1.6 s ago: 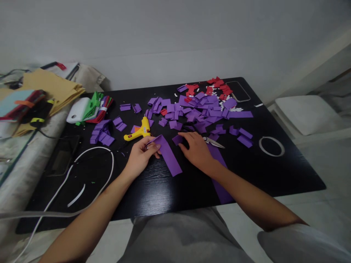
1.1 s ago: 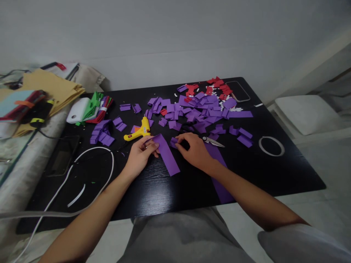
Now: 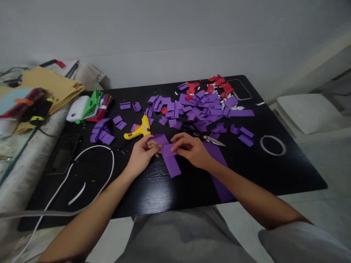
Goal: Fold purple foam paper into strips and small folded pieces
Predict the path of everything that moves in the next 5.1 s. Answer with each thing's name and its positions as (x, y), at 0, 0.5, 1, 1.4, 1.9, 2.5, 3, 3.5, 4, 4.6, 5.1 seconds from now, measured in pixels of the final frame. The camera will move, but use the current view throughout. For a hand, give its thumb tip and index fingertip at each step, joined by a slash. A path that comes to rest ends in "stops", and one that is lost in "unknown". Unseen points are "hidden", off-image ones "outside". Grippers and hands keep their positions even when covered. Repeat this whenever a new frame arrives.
long purple foam strip: (169, 158) (171, 157) (169, 158) (169, 158) (170, 159) (170, 160) (167, 161) (165, 163) (170, 141) stops
small purple foam piece: (169, 150) (166, 150) (167, 144) (167, 143) (165, 144) hidden hidden hidden hidden hidden hidden
left hand: (165, 145)/(160, 142) (164, 144)/(162, 142) (163, 142)/(162, 141) (164, 144)/(164, 142) (169, 151)/(166, 144) (167, 152)/(166, 145) (166, 149)/(162, 147) (167, 151)/(163, 150) (166, 149)/(162, 141) (170, 149)/(165, 149) (168, 151)/(167, 149)
right hand: (174, 150)/(172, 151) (173, 151)/(167, 153) (172, 147)/(172, 143) (168, 154)/(172, 147) (168, 155)/(171, 146) (170, 150)/(170, 145) (172, 149)/(169, 141) (172, 152)/(166, 152) (170, 150)/(170, 145) (169, 149)/(172, 144) (171, 148)/(170, 147)

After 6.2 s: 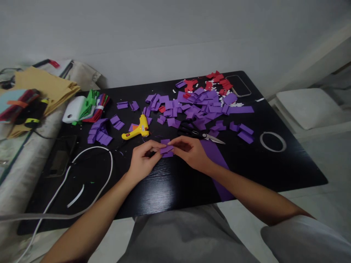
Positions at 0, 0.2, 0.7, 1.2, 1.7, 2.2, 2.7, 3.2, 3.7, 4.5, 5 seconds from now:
left hand: (163, 151)/(165, 148) (163, 151)/(165, 148) (162, 150)/(165, 150) (165, 150)/(164, 147) (167, 150)/(165, 147) (166, 150)/(165, 147) (168, 152)/(167, 144) (166, 150)/(167, 149) (165, 150)/(168, 147) (165, 150)/(166, 144) (160, 158)/(164, 149)

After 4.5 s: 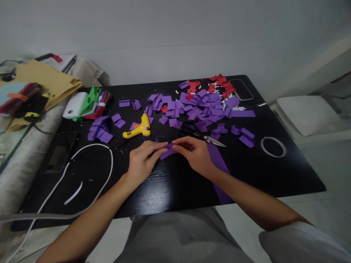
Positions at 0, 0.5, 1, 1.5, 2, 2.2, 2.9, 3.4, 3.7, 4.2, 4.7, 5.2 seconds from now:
long purple foam strip: (166, 151) (170, 156) (171, 160) (169, 161) (170, 156) (170, 150) (167, 145) (167, 147) (166, 148) (168, 145) (170, 150) (170, 150)
left hand: (166, 151)/(168, 145) (162, 159)/(167, 150) (167, 161)/(171, 156) (162, 161)/(169, 159) (171, 162)/(172, 155) (171, 162)/(174, 158) (165, 153)/(165, 151) (165, 153)/(162, 148) (166, 151)/(161, 147) (163, 147)/(160, 144) (165, 150)/(165, 148) (166, 150)/(166, 148)
right hand: (172, 147)/(173, 143) (174, 146)/(174, 142) (172, 150)/(171, 147) (171, 152)/(171, 146) (172, 150)/(171, 144) (172, 151)/(171, 145) (172, 151)/(173, 145) (172, 150)/(173, 146) (172, 148)/(173, 144) (179, 137)/(179, 135) (173, 145)/(173, 145) (173, 144)/(174, 146)

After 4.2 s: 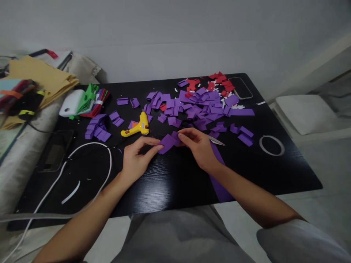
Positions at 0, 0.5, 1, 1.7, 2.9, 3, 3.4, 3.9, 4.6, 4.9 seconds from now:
long purple foam strip: (167, 144) (169, 149) (169, 149) (165, 159) (167, 165) (167, 163) (167, 162) (160, 160) (171, 156) (169, 154)
left hand: (161, 146)/(158, 143) (164, 149)/(164, 146) (164, 148)/(164, 147) (166, 151)/(165, 153) (163, 156)/(164, 160) (160, 154)/(163, 157) (162, 150)/(162, 153) (158, 150)/(157, 154) (157, 151)/(157, 154) (160, 152)/(164, 141)
right hand: (178, 135)/(178, 134) (171, 144)/(171, 143) (172, 142)/(173, 145) (167, 153)/(169, 155) (167, 159)/(169, 159) (168, 157)/(170, 157) (168, 156)/(170, 155) (172, 154)/(174, 155) (173, 148)/(175, 149) (172, 144)/(174, 146)

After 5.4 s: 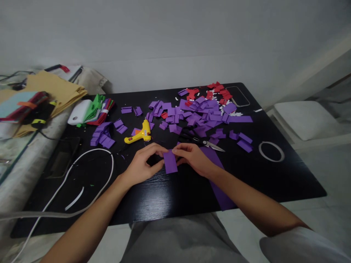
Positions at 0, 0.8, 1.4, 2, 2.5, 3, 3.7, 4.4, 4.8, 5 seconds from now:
long purple foam strip: (171, 161) (155, 142) (159, 151) (168, 141) (168, 140) (164, 139) (166, 149) (170, 148) (168, 144) (168, 144)
left hand: (164, 160)/(169, 153) (155, 142)/(151, 142) (155, 147)/(152, 145) (153, 146)/(150, 134) (154, 146)/(150, 132) (155, 146)/(146, 134) (159, 152)/(161, 155) (162, 154)/(165, 151) (161, 149)/(155, 143) (159, 149)/(156, 146)
right hand: (171, 151)/(173, 153) (173, 144)/(171, 141) (173, 151)/(172, 138) (181, 145)/(182, 130) (178, 147)/(181, 133) (182, 144)/(182, 132) (176, 144)/(175, 138) (179, 139)/(176, 137) (177, 144)/(175, 138) (178, 146)/(177, 137)

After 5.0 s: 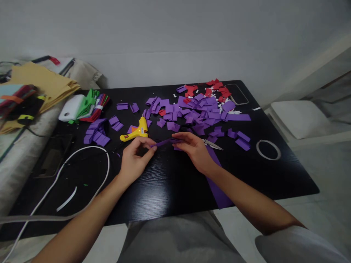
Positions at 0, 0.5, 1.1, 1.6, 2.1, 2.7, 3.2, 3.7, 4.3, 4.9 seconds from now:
long purple foam strip: (166, 142) (165, 140) (167, 148) (163, 144) (165, 144) (164, 153) (165, 157) (163, 158) (166, 166) (167, 168)
left hand: (156, 147)/(153, 144) (156, 147)/(152, 140) (159, 150)/(159, 145) (160, 151)/(158, 144) (164, 154)/(164, 149) (161, 155)/(162, 152) (163, 156)/(160, 153) (164, 152)/(163, 152) stops
right hand: (176, 144)/(175, 136) (177, 139)/(176, 138) (173, 149)/(175, 137) (168, 154)/(170, 145) (168, 153)/(168, 147) (167, 153)/(169, 149) (171, 147)/(174, 146) (167, 152)/(169, 145) (165, 156)/(169, 151) (168, 154)/(169, 150)

